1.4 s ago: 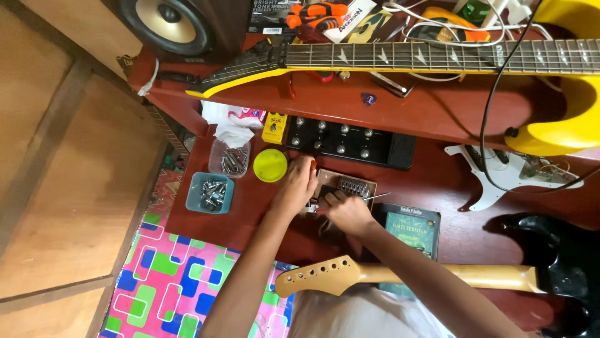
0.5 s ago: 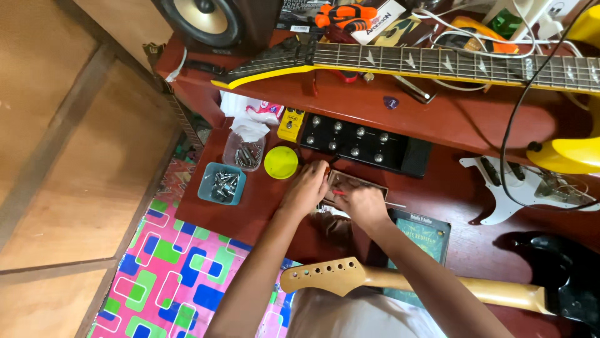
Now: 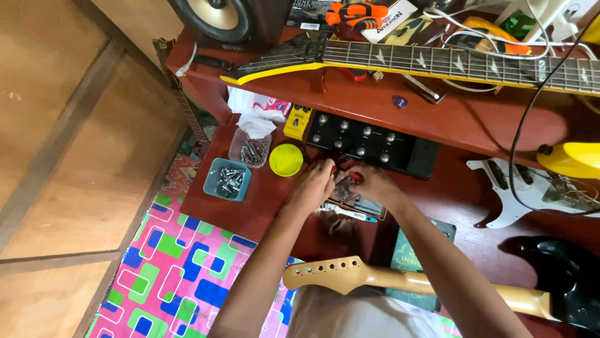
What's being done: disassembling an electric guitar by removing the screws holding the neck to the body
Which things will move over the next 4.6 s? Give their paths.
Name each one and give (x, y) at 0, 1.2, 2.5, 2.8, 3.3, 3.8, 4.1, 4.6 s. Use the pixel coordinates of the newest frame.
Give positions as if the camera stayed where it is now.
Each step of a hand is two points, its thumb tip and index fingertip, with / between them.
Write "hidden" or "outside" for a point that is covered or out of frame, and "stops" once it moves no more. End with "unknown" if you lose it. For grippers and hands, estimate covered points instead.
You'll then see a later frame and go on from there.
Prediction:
red-handled screwdriver: (355, 177) (349, 190) (449, 264) (452, 267) (441, 257) (445, 257) (449, 249) (469, 248)
left hand: (332, 179)/(332, 170) (335, 180)/(335, 169) (358, 220)/(366, 220) (393, 252)/(397, 243) (434, 269)/(432, 261) (435, 262)/(432, 263) (439, 264)/(437, 266) (440, 262)/(443, 264)
right hand: (350, 188)/(345, 175) (340, 202)/(345, 182) (443, 276)/(443, 260) (450, 277)/(441, 263) (442, 266)/(438, 254) (443, 269)/(443, 255) (437, 269)/(437, 259) (452, 268)/(450, 258)

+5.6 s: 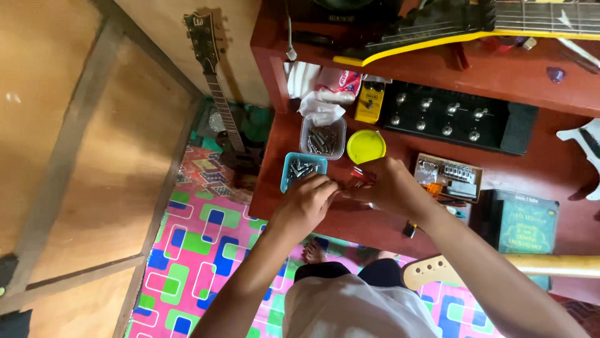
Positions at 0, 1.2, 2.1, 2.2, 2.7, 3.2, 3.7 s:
red-handled screwdriver: (360, 175) (355, 158) (356, 218) (356, 219) (383, 262) (544, 291) outside
blue tub of metal parts: (303, 171) (292, 177) (301, 144) (310, 145) (322, 148) stops
clear tub of screws: (322, 137) (326, 138) (325, 194) stops
left hand: (333, 191)/(337, 192) (271, 183)/(274, 185) (281, 151)/(283, 153) (291, 149)/(292, 152) (326, 168)/(311, 149) outside outside
right hand: (342, 189)/(361, 189) (336, 165)/(339, 158) (339, 222)/(333, 223) (338, 225)/(336, 228) (337, 245)/(347, 238) outside outside

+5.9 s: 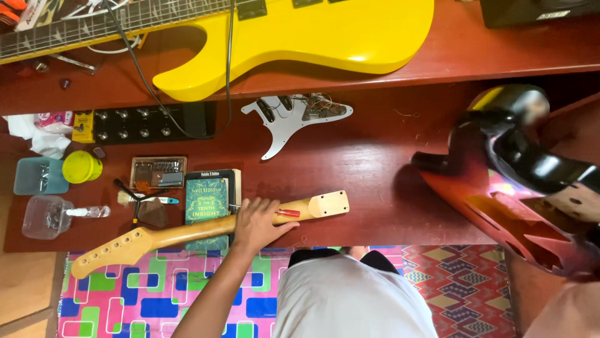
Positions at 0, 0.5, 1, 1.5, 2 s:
wooden guitar neck: (212, 227) (217, 227) (208, 234) (175, 227) (155, 209)
black and sunburst guitar body: hidden (493, 211) (454, 210) (421, 214) (396, 219)
red-handled screwdriver: (287, 213) (285, 213) (257, 196) (219, 176) (199, 162)
left hand: (296, 224)/(279, 204) (296, 225)/(276, 202) (269, 202)/(246, 187) (230, 180)/(210, 167) (209, 165)/(191, 151)

